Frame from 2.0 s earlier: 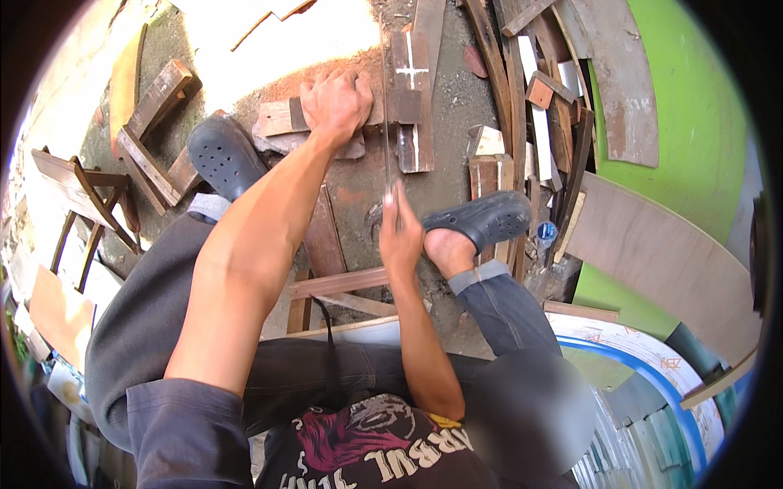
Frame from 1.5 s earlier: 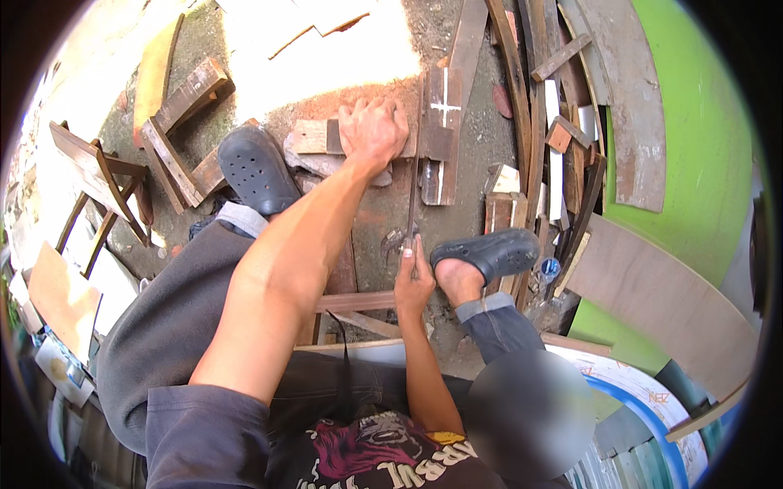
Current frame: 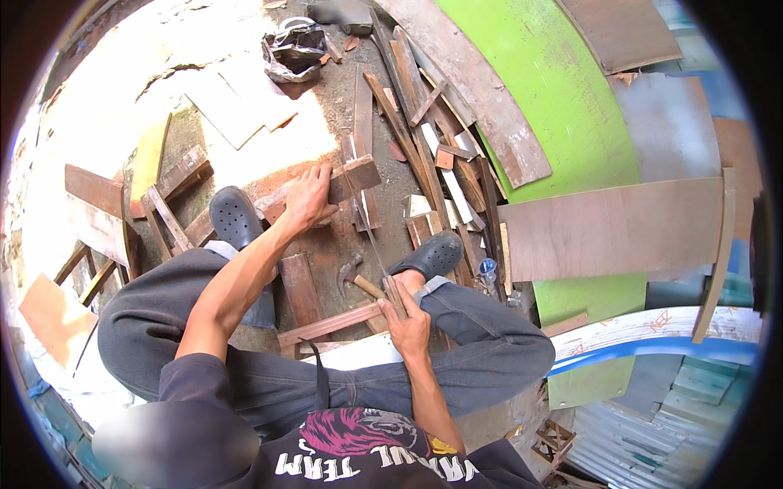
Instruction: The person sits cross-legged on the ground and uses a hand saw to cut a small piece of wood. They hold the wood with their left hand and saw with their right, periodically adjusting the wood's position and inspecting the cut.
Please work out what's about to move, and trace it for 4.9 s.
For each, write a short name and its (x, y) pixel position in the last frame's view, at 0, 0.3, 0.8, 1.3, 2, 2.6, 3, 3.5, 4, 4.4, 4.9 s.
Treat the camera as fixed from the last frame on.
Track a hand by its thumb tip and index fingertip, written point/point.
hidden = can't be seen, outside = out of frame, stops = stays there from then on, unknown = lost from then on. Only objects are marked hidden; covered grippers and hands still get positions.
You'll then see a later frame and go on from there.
hand saw with wooden handle: (373, 242) (428, 214) (517, 155) (467, 141) (449, 159) (469, 177) (478, 184) (478, 201) (379, 200) (325, 192) (317, 194)
dark wood block with pointed end: (321, 189) (303, 152) (370, 173) (364, 233) (369, 286) (396, 295) (403, 303) (365, 254) (292, 178) (287, 190) (283, 191)
left hand: (333, 203)/(326, 173) (309, 155)/(312, 134) (365, 174)/(376, 156) (361, 270)/(384, 192) (393, 319)/(384, 216) (417, 329)/(416, 227) (427, 325)/(422, 242) (382, 265)/(374, 205) (303, 193)/(302, 155) (296, 201)/(297, 169) (291, 169)/(281, 175)
right hand: (383, 301)/(398, 280) (420, 309)/(439, 283) (484, 255)/(519, 220) (492, 250)/(502, 178) (476, 241)/(474, 193) (495, 257)/(485, 216) (497, 262)/(486, 223) (487, 245)/(487, 218) (389, 254)/(386, 243) (337, 235)/(341, 232) (333, 234)/(336, 230)

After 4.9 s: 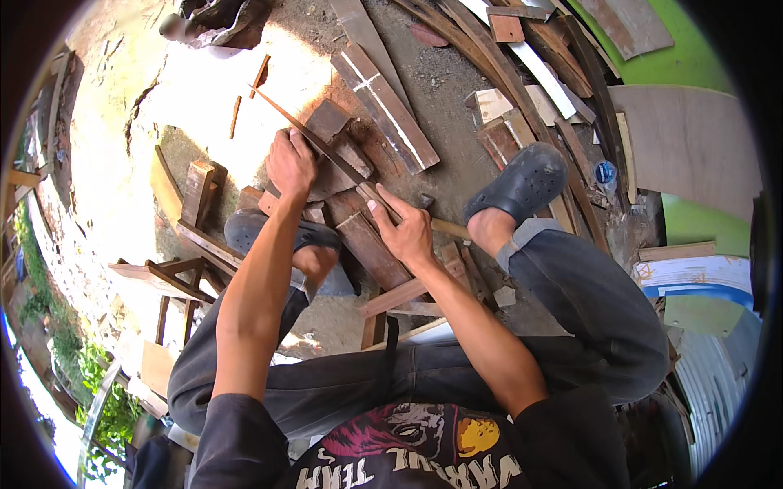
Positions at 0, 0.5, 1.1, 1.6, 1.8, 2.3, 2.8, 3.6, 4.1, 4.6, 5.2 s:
hand saw with wooden handle: (333, 155) (358, 174) (341, 159) (333, 155) (362, 179) (348, 158) (322, 138) (340, 149) (372, 181) (394, 208) (564, 238)
dark wood block with pointed end: (301, 156) (302, 156) (298, 150) (300, 153) (298, 153) (300, 149) (302, 150) (302, 149) (302, 154) (302, 150) (320, 153)
left hand: (295, 130)/(291, 137) (292, 132)/(290, 143) (288, 132)/(287, 139) (288, 130)/(287, 138) (288, 131)/(287, 139) (291, 132)/(290, 139) (294, 129)/(294, 136) (293, 129)/(293, 137) (293, 129)/(293, 137) (293, 126)/(290, 134) (340, 145)/(311, 104)
right hand: (371, 203)/(380, 186) (398, 219)/(407, 203) (381, 201)/(391, 187) (367, 193)/(379, 179) (394, 216)/(405, 201) (383, 202)/(398, 191) (355, 178)/(373, 168) (381, 195)/(398, 184) (404, 222)/(420, 208) (437, 267)/(451, 250) (562, 331)/(574, 292)

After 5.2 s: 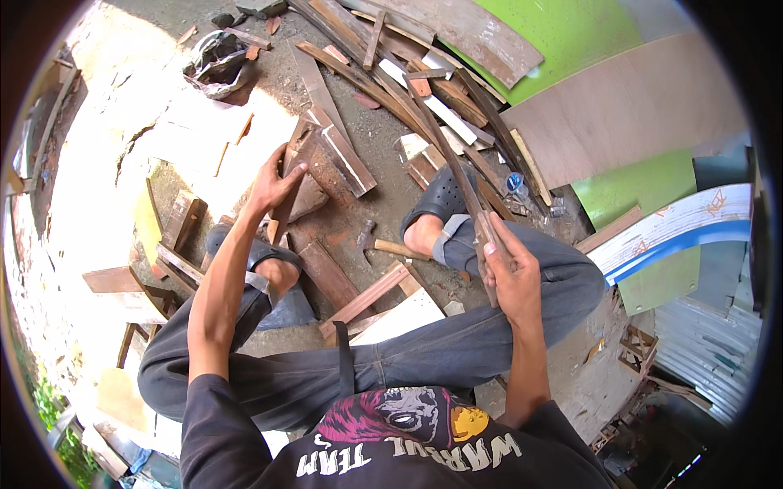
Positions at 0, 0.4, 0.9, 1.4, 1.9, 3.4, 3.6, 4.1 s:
hand saw with wooden handle: (459, 177) (461, 137) (413, 148) (332, 183) (315, 195) (315, 184) (325, 203) (310, 179)
dark wood block with pointed end: (291, 177) (322, 207) (300, 193) (281, 195) (283, 198) (291, 196) stops
left hand: (306, 168)/(287, 143) (351, 198)/(329, 141) (331, 169)/(306, 154) (289, 174)/(283, 173) (283, 168)/(281, 177) stops
right hand: (486, 245)/(486, 221) (480, 177)/(467, 163) (436, 187)/(445, 160) (357, 218)/(358, 203) (337, 231)/(340, 219) (341, 230)/(347, 220) (343, 235)/(349, 226) (333, 218)/(341, 214)

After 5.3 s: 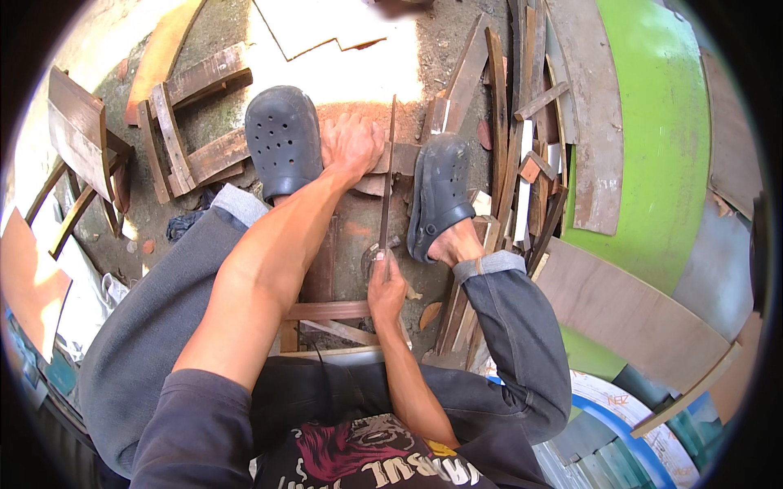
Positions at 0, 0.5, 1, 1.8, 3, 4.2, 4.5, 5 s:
hand saw with wooden handle: (387, 199) (390, 192) (410, 270) (417, 306) (575, 343) (573, 302) (634, 298) (637, 314)
dark wood block with pointed end: (355, 155) (353, 145) (343, 139) (358, 155) (447, 370) (477, 312) (487, 371) (485, 412)
left hand: (375, 125)/(364, 131) (374, 120)/(362, 120) (379, 149)/(362, 114) (370, 158)/(382, 130) (480, 415)/(487, 326) (458, 311)/(449, 265) (450, 366)/(476, 352) (460, 437)/(484, 371)
right hand: (383, 242)/(386, 234) (384, 234)/(383, 233) (417, 313)/(424, 289) (427, 355)/(432, 327) (537, 402)/(532, 347) (513, 393)/(518, 280) (552, 401)/(549, 319) (581, 403)/(570, 335)

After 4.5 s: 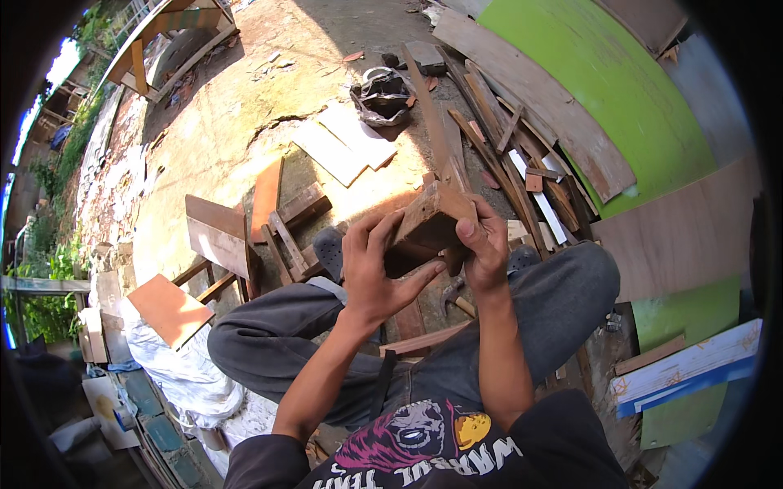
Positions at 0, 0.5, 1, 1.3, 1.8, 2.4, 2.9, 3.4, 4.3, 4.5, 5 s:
hand saw with wooden handle: (438, 147) (429, 147) (480, 194) (476, 208) (468, 205) (434, 183) (404, 202) (398, 199) (506, 204) (505, 217) (492, 226)
dark wood block with pointed end: (422, 232) (448, 270) (409, 255) (412, 268) (404, 277) (412, 293) (423, 308) (421, 308) (411, 251) (417, 252) (413, 237)
left hand: (432, 264)/(394, 212) (447, 305)/(437, 245) (411, 261)/(409, 224) (374, 244)/(436, 223) (352, 254)/(439, 260) (383, 324)/(419, 275) (391, 336)/(431, 271) (392, 336)/(427, 268) (414, 222)/(401, 226) (424, 229)/(405, 228) (418, 228)/(398, 224)
right hand: (460, 223)/(448, 197) (521, 232)/(470, 198) (480, 222)/(466, 216) (467, 243)/(462, 231) (456, 255)/(456, 240) (460, 311)/(445, 251) (450, 336)/(434, 267) (455, 329)/(432, 268) (507, 235)/(499, 229) (502, 243)/(496, 239) (493, 258)/(488, 250)

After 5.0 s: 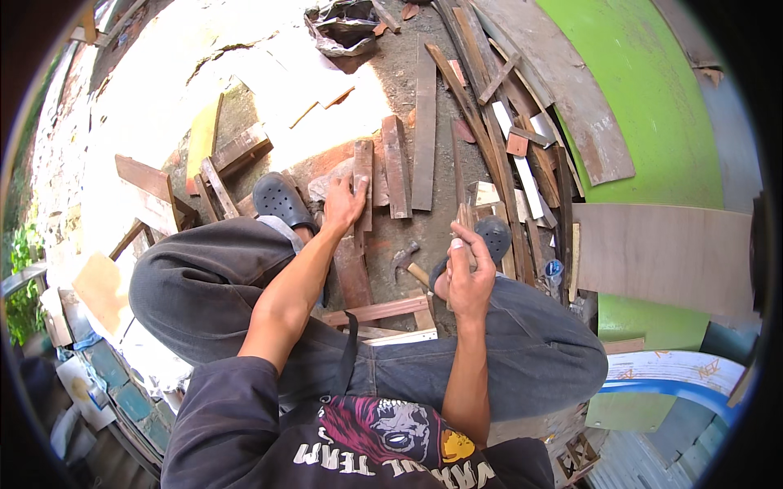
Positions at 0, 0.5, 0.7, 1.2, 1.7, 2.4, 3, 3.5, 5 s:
hand saw with wooden handle: (460, 202) (453, 207) (451, 209) (434, 214) (437, 239) (407, 236) (389, 242) (379, 245) (410, 237)
dark wood block with pointed end: (363, 189) (361, 194) (360, 201) (365, 217) (383, 207) (377, 210) (372, 208) (375, 204) (391, 206)
left hand: (370, 181)/(347, 173) (376, 193)/(347, 167) (375, 201)/(340, 180) (377, 205)/(342, 178) (395, 202)/(366, 164) (386, 195)/(346, 167) (376, 190)/(350, 163) (374, 185)/(355, 160) (395, 182)/(378, 155)
right hand: (456, 244)/(452, 230) (448, 242)/(445, 229) (446, 242)/(445, 226) (437, 249)/(438, 232) (442, 276)/(446, 256) (420, 287)/(419, 268) (395, 284)/(411, 254) (389, 291)/(404, 259) (416, 289)/(428, 260)

